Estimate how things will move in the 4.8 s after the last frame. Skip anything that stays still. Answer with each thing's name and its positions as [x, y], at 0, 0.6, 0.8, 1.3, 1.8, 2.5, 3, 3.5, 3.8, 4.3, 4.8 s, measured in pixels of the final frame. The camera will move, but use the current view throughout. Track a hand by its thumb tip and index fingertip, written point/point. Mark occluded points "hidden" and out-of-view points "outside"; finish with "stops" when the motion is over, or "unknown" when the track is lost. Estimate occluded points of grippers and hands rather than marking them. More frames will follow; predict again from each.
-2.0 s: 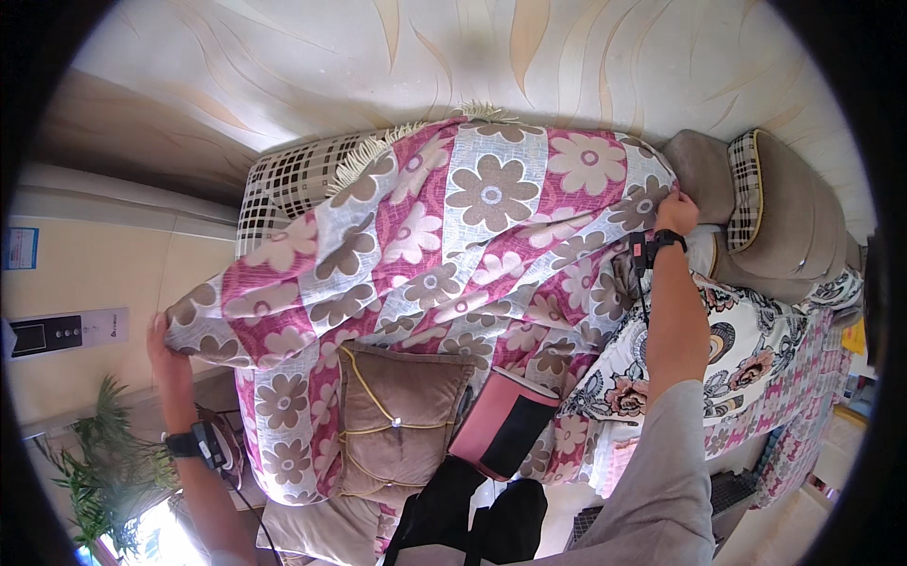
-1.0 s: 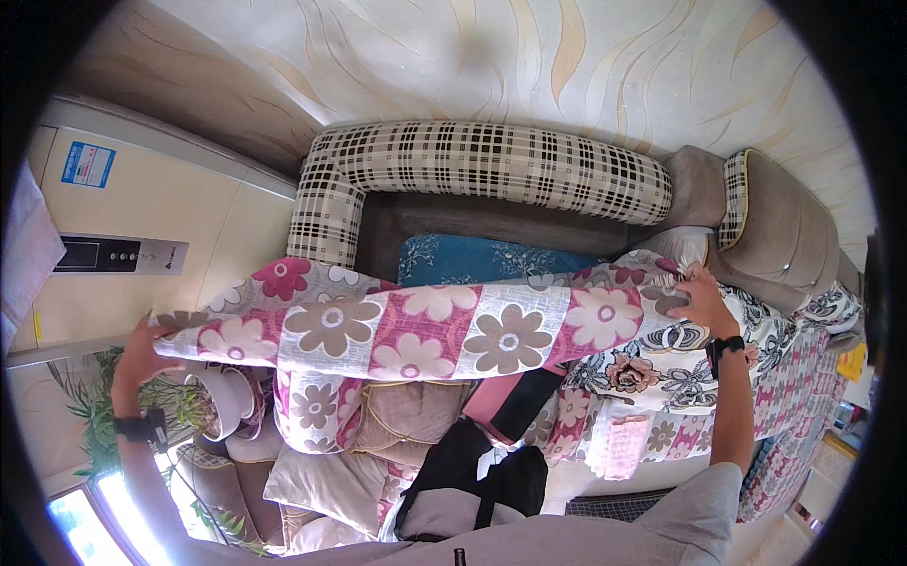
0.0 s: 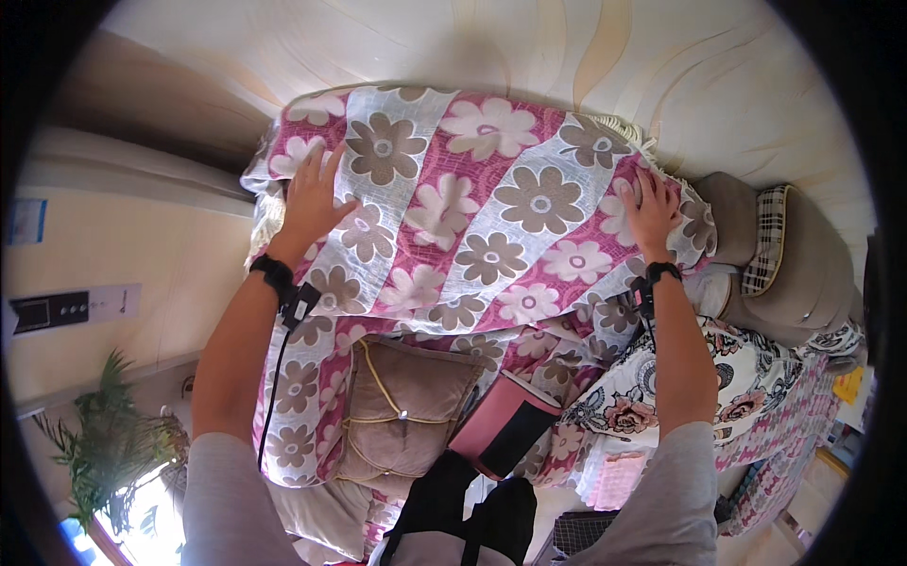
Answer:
pink and grey floral sofa cover: [446, 248] [436, 265] [440, 279] [461, 269] [466, 261] [472, 267] [467, 268] [470, 288] stops
large white pillow with black floral pattern: [694, 382] [694, 382] [694, 382] [694, 382] [694, 382] [694, 382] [694, 382] [694, 382] [687, 388] [694, 404] [714, 401]
left hand: [350, 198]/[339, 146] [343, 206]/[339, 157] [349, 194]/[342, 152] [347, 194]/[341, 160] [342, 199]/[337, 160] [496, 224]/[511, 171] [525, 212]/[550, 161] [662, 312]/[665, 302] [673, 373]/[673, 353] [713, 453]/[720, 404] [670, 459]/[688, 430]
right hand: [626, 190]/[642, 170] [627, 184]/[640, 172] [626, 186]/[642, 171] [627, 187]/[642, 176] [623, 186]/[636, 174] [618, 190]/[634, 177] [666, 208]/[671, 189] [719, 219]/[728, 194] [720, 218]/[729, 193] [713, 214]/[724, 193] [759, 366]/[764, 376]

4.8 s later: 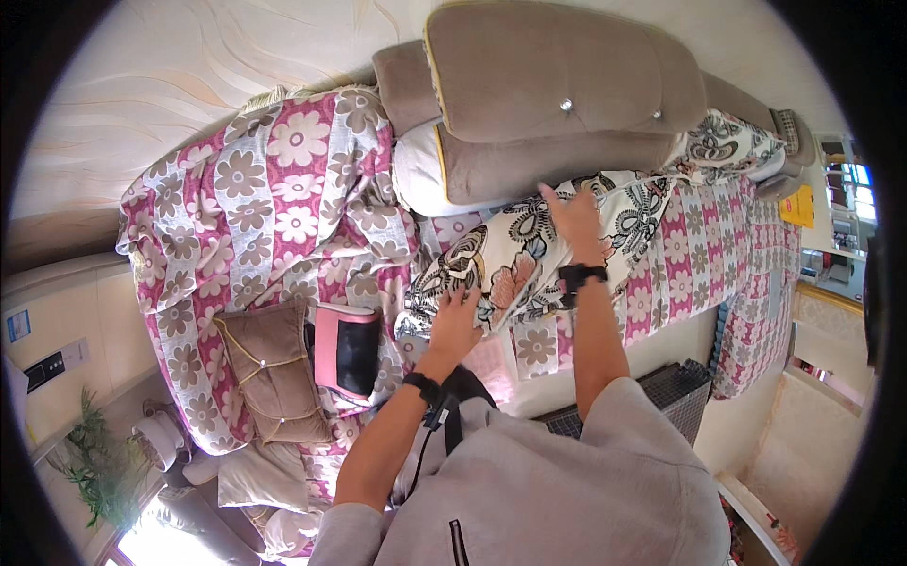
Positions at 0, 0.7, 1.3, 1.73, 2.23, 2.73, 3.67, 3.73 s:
large white pillow with black floral pattern: [546, 255] [623, 262] [593, 210] stops
folded pink and white towels: [492, 365] [492, 365] [492, 365] [475, 348] [470, 351] [555, 352] [560, 335] [560, 335]
left hand: [473, 328]/[473, 291] [540, 350]/[566, 311] [350, 412]/[356, 408] [347, 460]/[350, 451] [349, 465]/[351, 455] [330, 450]/[334, 442] [406, 350]/[398, 340] [406, 343]/[394, 332]
right hand: [534, 192]/[571, 201] [715, 244]/[711, 246] [524, 298]/[530, 277] [485, 355]/[512, 324] [481, 359]/[484, 343] [578, 344]/[591, 328] [473, 61]/[473, 34] [470, 61]/[471, 35]

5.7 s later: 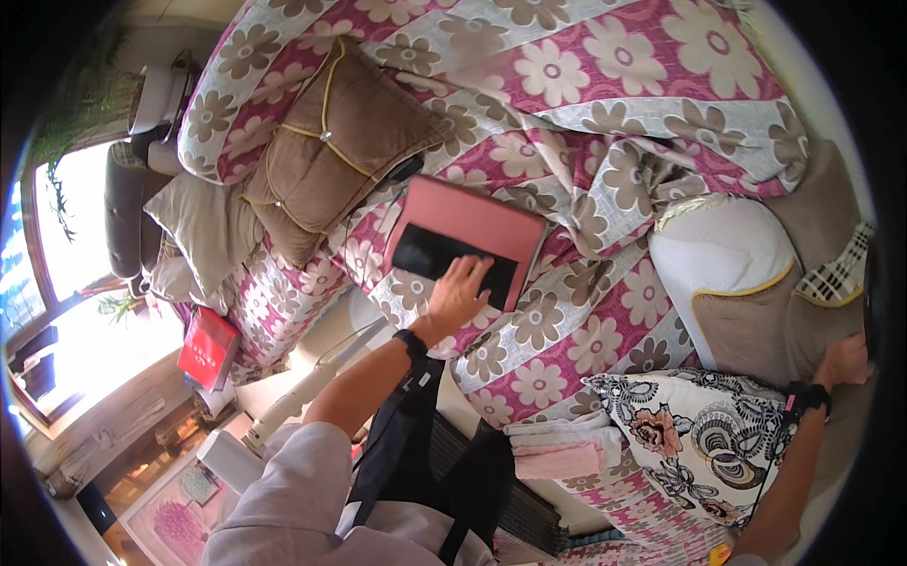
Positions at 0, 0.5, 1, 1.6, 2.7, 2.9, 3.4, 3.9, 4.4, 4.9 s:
pink and grey floral sofa cover: [524, 127] [524, 127] [524, 127] [524, 127] [524, 127] [493, 148] [490, 153] [503, 151] [519, 155] [524, 133]
pink and black corded device: [465, 243] [471, 242] [473, 237] [482, 345] [632, 491] stops
left hand: [477, 283]/[478, 256] [375, 235]/[344, 221] [417, 224]/[399, 218] [435, 376]/[403, 316] [508, 313]/[494, 290] [466, 301]/[460, 291] [457, 338]/[456, 333] [510, 314]/[510, 286] [510, 306]/[510, 286] [543, 243]/[542, 212]

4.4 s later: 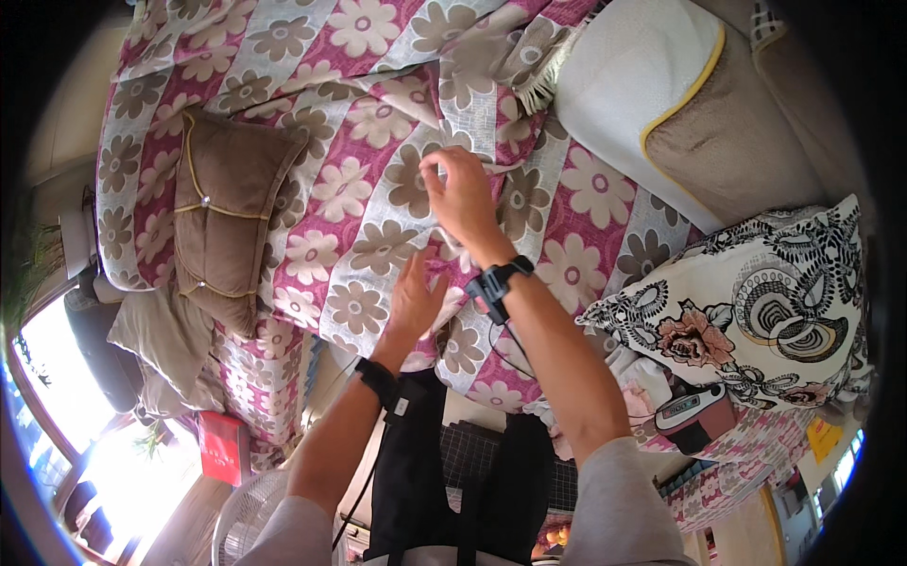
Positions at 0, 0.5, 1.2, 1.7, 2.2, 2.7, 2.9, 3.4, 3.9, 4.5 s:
pink and grey floral sofa cover: [361, 113] [371, 95] [354, 94] [351, 99] [345, 107] [350, 101] stops
left hand: [446, 277]/[436, 255] [429, 185]/[411, 154] [459, 182]/[446, 183] [497, 213]/[493, 199] [456, 164]/[444, 156] [396, 146]/[385, 156] [421, 155]/[417, 143] [450, 161]/[449, 137] [432, 145]/[439, 137] [450, 132]/[453, 125]
right hand: [435, 162]/[440, 153] [486, 150]/[483, 130] [489, 86]/[503, 81] [454, 51]/[462, 43] [477, 137]/[484, 147] [520, 206]/[516, 179] [515, 208]/[505, 188] [500, 217]/[493, 180] [492, 182]/[487, 165] [485, 202]/[484, 182]

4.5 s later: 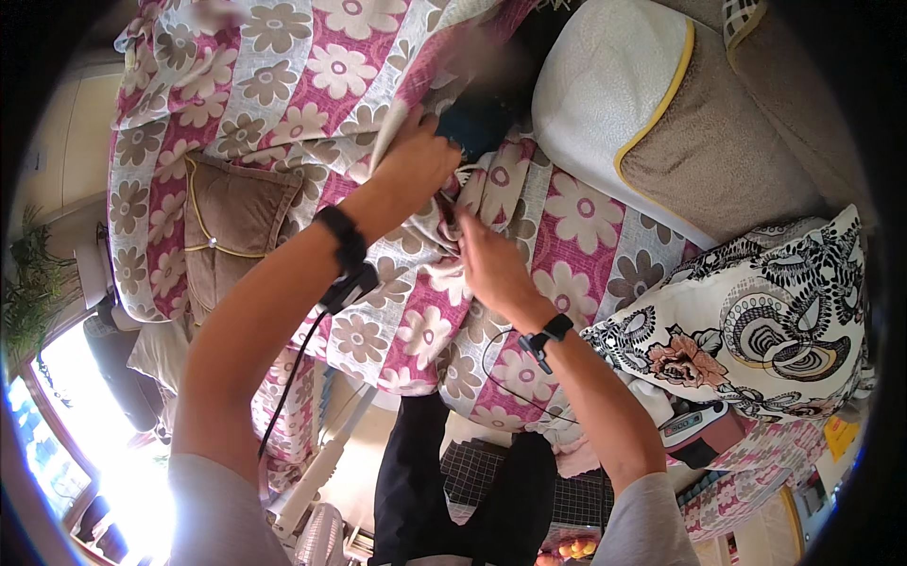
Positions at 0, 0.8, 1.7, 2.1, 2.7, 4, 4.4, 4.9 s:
pink and grey floral sofa cover: [333, 141] [317, 148] [321, 171] [349, 180] [271, 229] stops
brown cushion with yellow cord trim: [231, 233] [231, 233] [231, 233] [231, 233] [231, 233] [564, 528] [718, 478] [695, 453]
left hand: [430, 172]/[433, 164] [416, 127]/[428, 108] [468, 154]/[458, 112] [425, 344]/[409, 317] [355, 328]/[346, 318] [491, 447]/[462, 413] [603, 479]/[606, 451] [320, 453]/[324, 444]
right hand: [468, 240]/[467, 220] [457, 193]/[470, 183] [546, 157]/[542, 156] [561, 158]/[555, 155] [345, 266]/[344, 232] outside/[614, 563] [697, 500]/[715, 490] [673, 449]/[695, 436]

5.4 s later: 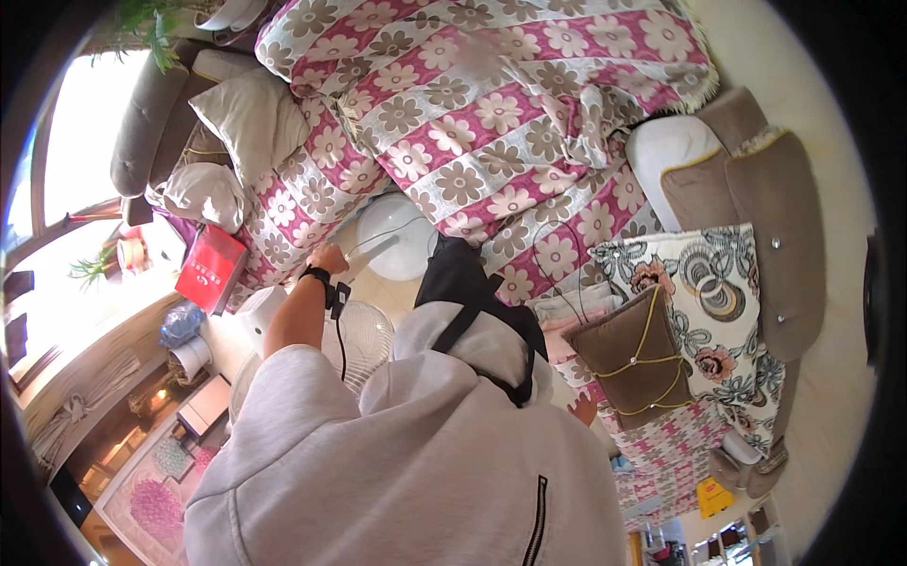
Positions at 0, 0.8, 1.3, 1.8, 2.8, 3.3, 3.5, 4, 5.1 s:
pink and grey floral sofa cover: [489, 99] [489, 99] [489, 99] [489, 99] [489, 99] [489, 99] [489, 99] [473, 30] [558, 48]
white pedestal fan: [312, 290] [336, 301] [344, 326] [350, 332] [345, 323] [345, 323] [345, 323] [345, 323] hidden
left hand: [344, 267]/[337, 255] [353, 298]/[342, 286] [356, 331]/[344, 319] [358, 339]/[346, 328] [387, 217]/[390, 207] [295, 128]/[286, 124] [290, 97]/[282, 97] [309, 77]/[305, 74] [404, 73]/[414, 69]
right hand: [582, 395]/[588, 388] [606, 363]/[605, 358] [620, 355]/[617, 351] [610, 332]/[608, 331] [568, 308]/[562, 305] [494, 179]/[490, 177] [487, 165]/[485, 166] [503, 186]/[502, 188] [393, 187]/[406, 183]

